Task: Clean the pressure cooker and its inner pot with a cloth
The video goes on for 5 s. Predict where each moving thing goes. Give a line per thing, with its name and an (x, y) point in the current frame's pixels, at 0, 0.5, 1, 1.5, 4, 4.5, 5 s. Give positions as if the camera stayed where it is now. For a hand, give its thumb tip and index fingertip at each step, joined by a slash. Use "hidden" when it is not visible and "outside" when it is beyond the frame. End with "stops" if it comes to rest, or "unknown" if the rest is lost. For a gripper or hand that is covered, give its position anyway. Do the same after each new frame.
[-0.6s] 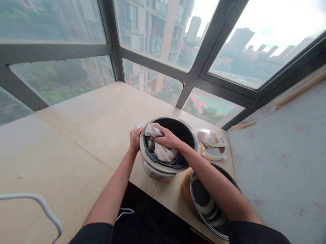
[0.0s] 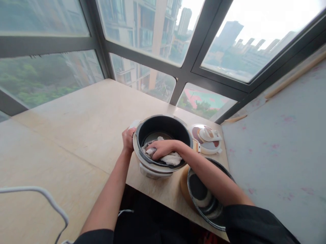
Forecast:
white and grey cloth: (166, 155) (160, 150) (162, 131) (149, 128) (168, 153) (200, 133) (176, 174)
right hand: (155, 159)/(150, 158) (165, 161)/(155, 159) (165, 131)/(163, 132) (147, 129)/(142, 131) (189, 151)/(177, 145) (223, 137)/(214, 126) (193, 171)/(181, 165)

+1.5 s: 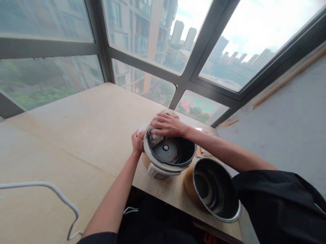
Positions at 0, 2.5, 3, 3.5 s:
white and grey cloth: (159, 130) (177, 153) (205, 135) (188, 170)
right hand: (157, 131)/(152, 133) (196, 150)/(185, 145) (225, 137)/(217, 128) (201, 167)/(193, 162)

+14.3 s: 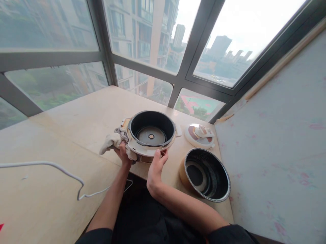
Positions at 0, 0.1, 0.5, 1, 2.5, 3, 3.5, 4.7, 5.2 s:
white and grey cloth: (116, 142) (115, 142) (135, 165) (141, 166) hidden hidden (105, 146) hidden (104, 143)
pressure cooker body: (151, 136) (151, 135) (151, 135) (151, 135) (136, 134) (139, 133) (141, 132) (147, 132) (145, 132)
left hand: (122, 140)/(122, 137) (121, 138)/(120, 136) (144, 160)/(140, 158) (160, 156)/(161, 162) unknown

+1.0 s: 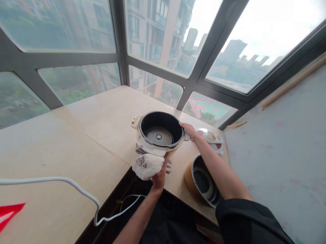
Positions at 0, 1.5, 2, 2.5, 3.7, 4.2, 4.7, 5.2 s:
white and grey cloth: (149, 165) hidden hidden (116, 142) hidden (117, 139) (126, 144) (124, 135)
pressure cooker body: (160, 136) (145, 133) (148, 132) (151, 132) (155, 132) stops
right hand: (178, 122)/(178, 127) (142, 106)/(144, 103) unknown

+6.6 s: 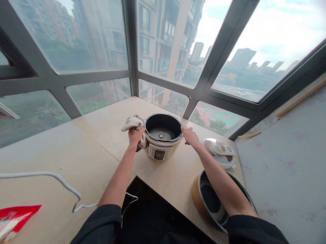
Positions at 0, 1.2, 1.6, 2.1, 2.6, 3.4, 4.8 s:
white and grey cloth: (134, 126) (133, 128) (131, 131) (128, 148) (154, 164) (221, 183) (215, 188)
left hand: (144, 128)/(140, 125) (143, 129)/(138, 126) (142, 131)/(137, 130) (137, 145)/(131, 143) (170, 169)/(169, 165) (234, 203)/(230, 191) (204, 187)/(194, 168)
right hand: (182, 126)/(186, 132) (186, 143)/(186, 150) (185, 141)/(186, 147) (187, 147)/(187, 155) (231, 193)/(224, 192) (276, 235)/(264, 211) (221, 202)/(213, 184)

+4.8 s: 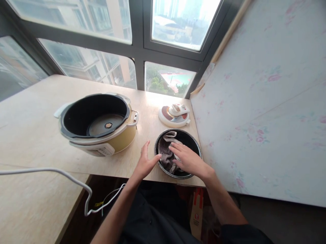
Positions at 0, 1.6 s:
white and grey cloth: (169, 150) (171, 140)
left hand: (159, 154)/(150, 141) (161, 152)/(158, 141)
right hand: (175, 159)/(168, 147) (175, 131)/(172, 137)

